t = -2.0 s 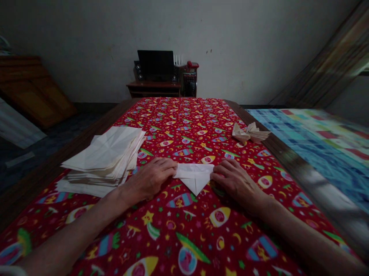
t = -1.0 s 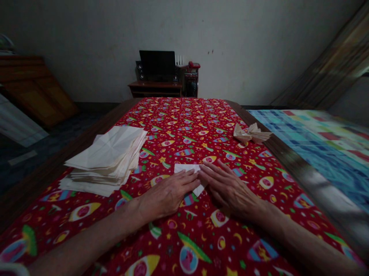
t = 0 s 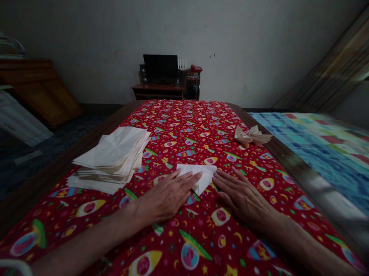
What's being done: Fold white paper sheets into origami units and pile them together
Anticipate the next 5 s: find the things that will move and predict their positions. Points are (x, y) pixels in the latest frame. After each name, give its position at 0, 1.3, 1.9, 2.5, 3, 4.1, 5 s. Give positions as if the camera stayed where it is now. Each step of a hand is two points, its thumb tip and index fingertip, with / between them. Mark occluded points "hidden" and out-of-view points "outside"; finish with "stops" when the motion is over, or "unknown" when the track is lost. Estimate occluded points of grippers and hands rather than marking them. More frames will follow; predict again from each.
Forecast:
folded white paper: (199, 176) (197, 176) (201, 164) (197, 178) stops
left hand: (187, 193)/(202, 177) (184, 175)/(181, 174) (183, 159)/(181, 163) (179, 182)/(179, 183) (178, 177)/(173, 184) (189, 188)/(204, 181) (175, 194)/(195, 182)
right hand: (220, 194)/(210, 179) (212, 175)/(217, 171) (224, 166)/(222, 168) (219, 189)/(215, 187) (214, 175)/(218, 182) (212, 176)/(218, 183) (222, 200)/(206, 184)

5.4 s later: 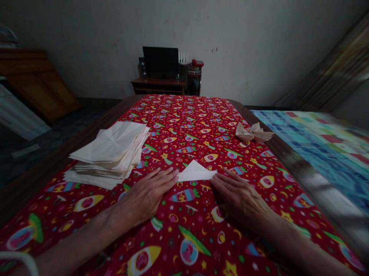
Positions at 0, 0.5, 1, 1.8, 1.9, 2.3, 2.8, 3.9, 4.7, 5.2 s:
folded white paper: (195, 172) (195, 171) (196, 172) (190, 172) (189, 171) (189, 170) (186, 169) (196, 178) (196, 182) (197, 182)
left hand: (160, 189)/(182, 178) (167, 188)/(182, 177) (174, 188)/(190, 181) (165, 180)/(180, 171) (165, 179)/(180, 170) (171, 176)/(175, 156) unknown
right hand: (224, 194)/(210, 183) (210, 201)/(193, 185) (219, 198)/(202, 181) (200, 186)/(198, 185) (201, 186)/(199, 186) (202, 177)/(200, 181) (199, 179)/(195, 183) (205, 175)/(201, 165) (204, 178)/(200, 175) (206, 181)/(199, 175)

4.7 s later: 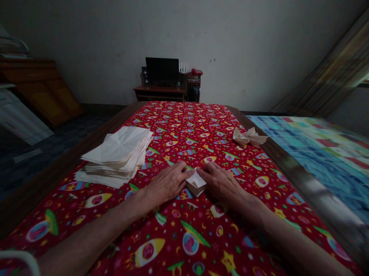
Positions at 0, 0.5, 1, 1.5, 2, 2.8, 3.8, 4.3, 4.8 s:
left hand: (187, 180)/(197, 174) (191, 187)/(194, 191) (189, 184)/(193, 184) (188, 176)/(185, 180) (185, 179)/(183, 182) (186, 179)/(192, 170) (182, 190)/(199, 184) stops
right hand: (204, 178)/(200, 176) (206, 181)/(199, 176) (208, 188)/(206, 188) (206, 177)/(210, 184) (205, 178)/(209, 182) (204, 178)/(209, 181) (209, 179)/(214, 184) (210, 180)/(212, 183) (211, 181)/(207, 178)

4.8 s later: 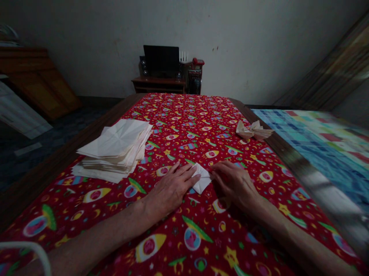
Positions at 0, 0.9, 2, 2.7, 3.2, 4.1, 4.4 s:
folded white paper: (201, 178) (196, 177) (203, 168) (193, 172) stops
left hand: (182, 185)/(201, 178) (173, 184)/(185, 176) (198, 160)/(200, 158) (187, 172)/(190, 157) (183, 185)/(193, 186) (187, 182)/(187, 179) (186, 178)/(186, 180)
right hand: (213, 176)/(209, 173) (208, 191)/(197, 174) (207, 164)/(204, 172) (207, 171)/(204, 168) (206, 175)/(202, 178) (204, 185)/(196, 179) (204, 181)/(197, 179)

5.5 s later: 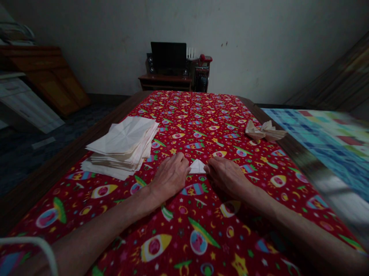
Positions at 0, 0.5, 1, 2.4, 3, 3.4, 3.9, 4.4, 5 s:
folded white paper: (197, 167) (202, 168) (199, 167) (195, 168) (195, 162) (200, 160) (202, 167) (200, 171) (197, 169)
left hand: (189, 168)/(186, 169) (194, 177)/(207, 170) (188, 180)/(204, 171) (172, 171)/(187, 161) (191, 166)/(192, 152) (203, 165)/(204, 150) (198, 167)/(206, 156) (191, 167)/(198, 166) (194, 167)/(201, 164)
right hand: (207, 167)/(212, 171) (207, 166)/(211, 171) (206, 166)/(211, 169) (203, 174)/(203, 175) (205, 169)/(203, 171) (208, 171)/(205, 170) (211, 167)/(206, 166) (209, 170)/(204, 167) (207, 171)/(205, 173)

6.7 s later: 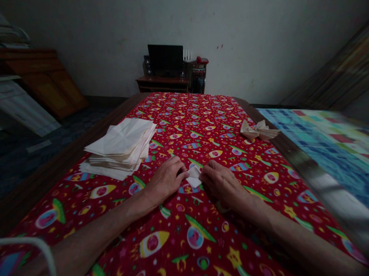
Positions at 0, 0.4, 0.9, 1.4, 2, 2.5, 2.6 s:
folded white paper: (194, 176) (195, 171) (198, 166) (195, 168) (195, 172) stops
left hand: (188, 172)/(185, 175) (191, 176)/(184, 175) (187, 165)/(190, 166) (188, 170)/(187, 173) (190, 172)/(191, 175) (189, 169)/(187, 173) (189, 169)/(186, 172)
right hand: (203, 175)/(205, 182) (206, 173)/(207, 177) (203, 175)/(199, 175) (203, 174)/(199, 174) (205, 177)/(201, 178) (203, 173)/(205, 177) (203, 173)/(205, 176)

